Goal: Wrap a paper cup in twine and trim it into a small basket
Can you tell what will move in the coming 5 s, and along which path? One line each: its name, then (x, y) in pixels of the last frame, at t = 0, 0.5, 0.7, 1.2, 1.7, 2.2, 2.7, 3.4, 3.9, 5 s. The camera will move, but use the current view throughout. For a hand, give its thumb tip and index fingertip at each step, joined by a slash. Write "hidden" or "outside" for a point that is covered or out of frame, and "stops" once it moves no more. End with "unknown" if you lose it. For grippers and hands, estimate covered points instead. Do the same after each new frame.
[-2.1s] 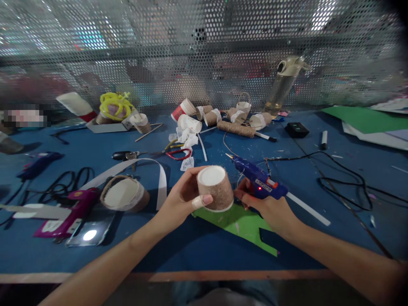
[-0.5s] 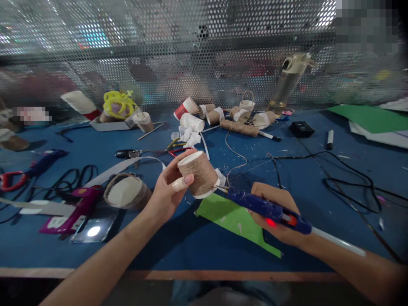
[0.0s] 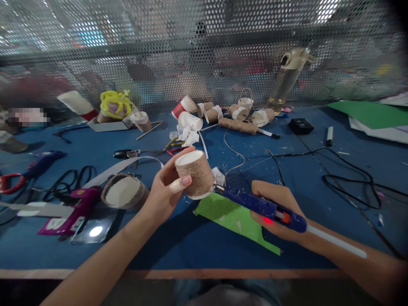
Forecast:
twine-wrapped paper cup: (196, 174) (197, 174) (195, 174) (198, 175) (197, 176) (202, 176) (204, 176) (207, 179) (214, 185) (217, 184)
blue hot glue gun: (263, 207) (262, 210) (261, 203) (261, 209) (257, 193) (259, 189) (278, 183) (262, 173) stops
left hand: (193, 177)/(192, 150) (193, 176)/(193, 150) (188, 175)/(194, 148) (191, 173)/(195, 152) (184, 174)/(195, 152) (196, 174)/(196, 155) (200, 175)/(197, 157) (204, 180)/(200, 160) (211, 188)/(208, 164) (206, 181)/(210, 164)
right hand: (251, 210)/(267, 210) (252, 212)/(267, 211) (252, 206)/(268, 208) (251, 213)/(267, 214) (250, 203)/(261, 207) (233, 214)/(245, 197) (244, 191)/(253, 189) (240, 185)/(249, 188) (240, 185)/(244, 188) (240, 186)/(245, 188)

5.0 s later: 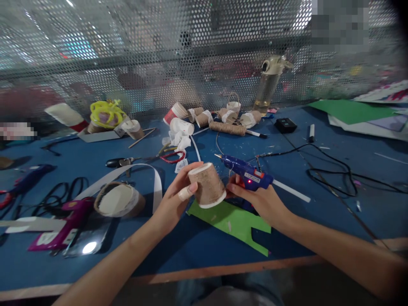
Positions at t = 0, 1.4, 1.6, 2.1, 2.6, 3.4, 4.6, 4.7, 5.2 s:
twine-wrapped paper cup: (207, 185) (188, 178) (188, 179) (185, 178) (188, 178) (189, 179) (200, 183) (200, 183) (203, 185)
blue hot glue gun: (247, 173) (249, 209) (250, 212) (248, 204) (248, 207) (248, 189) (250, 174) stops
left hand: (196, 183)/(201, 166) (185, 175)/(184, 159) (186, 178)/(183, 160) (183, 175)/(181, 158) (184, 175)/(184, 157) (181, 174)/(184, 160) (196, 181)/(193, 165) (198, 183)/(194, 165) (199, 185)/(197, 167)
right hand: (229, 185)/(234, 187) (237, 211)/(249, 208) (241, 211)/(250, 207) (243, 208)/(252, 205) (241, 212)/(251, 208) (239, 194)/(251, 198) (228, 188)/(239, 189) stops

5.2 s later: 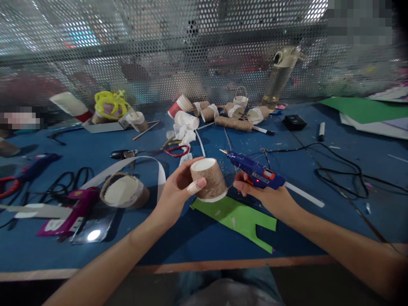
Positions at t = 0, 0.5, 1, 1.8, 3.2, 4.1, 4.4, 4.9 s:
twine-wrapped paper cup: (209, 179) (212, 182) (212, 182) (204, 170) (192, 170) stops
blue hot glue gun: (255, 171) (253, 171) (254, 172) (333, 177) (259, 200) stops
left hand: (205, 179)/(203, 161) (208, 184)/(206, 163) (205, 181)/(204, 160) (189, 165)/(195, 153) (187, 169)/(190, 152) (189, 172)/(189, 153) (188, 170)/(193, 154) (186, 168)/(193, 155)
right hand: (235, 183)/(244, 182) (232, 186)/(242, 182) (233, 188)/(244, 182) (268, 177)/(285, 185) (245, 203)/(260, 206) stops

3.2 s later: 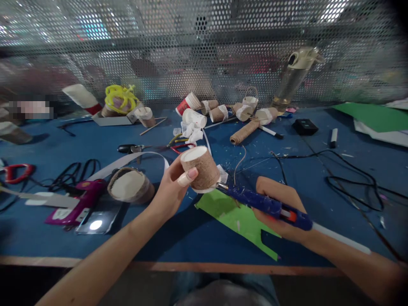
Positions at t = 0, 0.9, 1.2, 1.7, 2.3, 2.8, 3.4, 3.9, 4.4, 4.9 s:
blue hot glue gun: (268, 205) (266, 207) (266, 207) (267, 207) (266, 204) (264, 215) (266, 205) (267, 199) (266, 197) (270, 187)
left hand: (197, 168)/(199, 151) (198, 171)/(198, 152) (197, 169)/(202, 153) (196, 167)/(202, 154) (193, 164)/(201, 155) (202, 169)/(205, 156) (195, 162)/(203, 156) (192, 160)/(200, 151) (190, 158)/(202, 152) (198, 165)/(198, 152)
right hand: (253, 207)/(269, 211) (254, 207)/(269, 210) (253, 210)/(270, 210) (253, 209)/(272, 212) (255, 207)/(271, 209) (253, 214)/(267, 214) (254, 209)/(269, 210) (254, 204)/(271, 208) (255, 201)/(270, 207) (243, 213)/(252, 197)

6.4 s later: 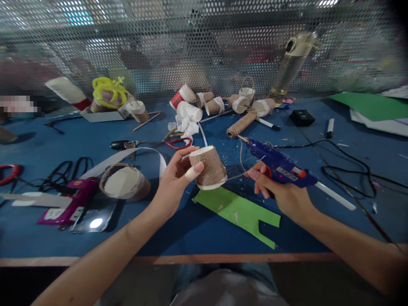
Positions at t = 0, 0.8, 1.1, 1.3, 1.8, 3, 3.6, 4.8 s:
twine-wrapped paper cup: (208, 167) (217, 174) (219, 175) (220, 177) (213, 170) (210, 170) (196, 165) (199, 164)
blue hot glue gun: (279, 164) (270, 162) (268, 163) (267, 165) (268, 164) hidden (267, 197) (258, 201)
left hand: (203, 163)/(199, 152) (208, 170)/(209, 157) (209, 172)/(210, 157) (209, 173)/(210, 158) (201, 161)/(207, 150) (199, 156)/(211, 155) (194, 164)/(195, 145) (202, 165)/(194, 143)
right hand: (250, 170)/(256, 180) (245, 171)/(250, 175) (243, 174)/(252, 178) (240, 178)/(252, 181) (245, 174)/(253, 178) unknown

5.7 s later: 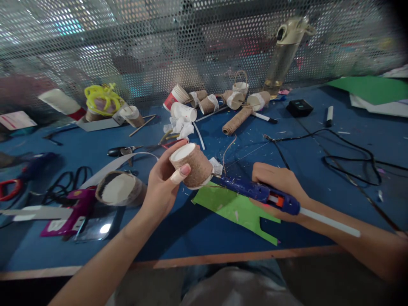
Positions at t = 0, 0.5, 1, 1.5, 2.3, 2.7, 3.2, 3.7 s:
twine-wrapped paper cup: (192, 167) (194, 167) (192, 167) (197, 169) (194, 168) (197, 168) (198, 170) (204, 174)
blue hot glue gun: (258, 191) (260, 197) (262, 191) (253, 207) (252, 184) (255, 178) (265, 174) (262, 165)
left hand: (191, 165)/(187, 144) (191, 166)/(189, 146) (187, 164)/(188, 146) (201, 171)/(192, 151) (187, 163)/(189, 148) (191, 163)/(191, 151) (199, 166)/(193, 152) (208, 175)/(198, 156)
right hand: (253, 195)/(263, 192) (252, 198)/(263, 195) (251, 194)/(266, 194) (249, 203)/(257, 202) (251, 188)/(261, 188) (234, 202)/(234, 178) (239, 186)/(246, 182) (238, 175)/(248, 176)

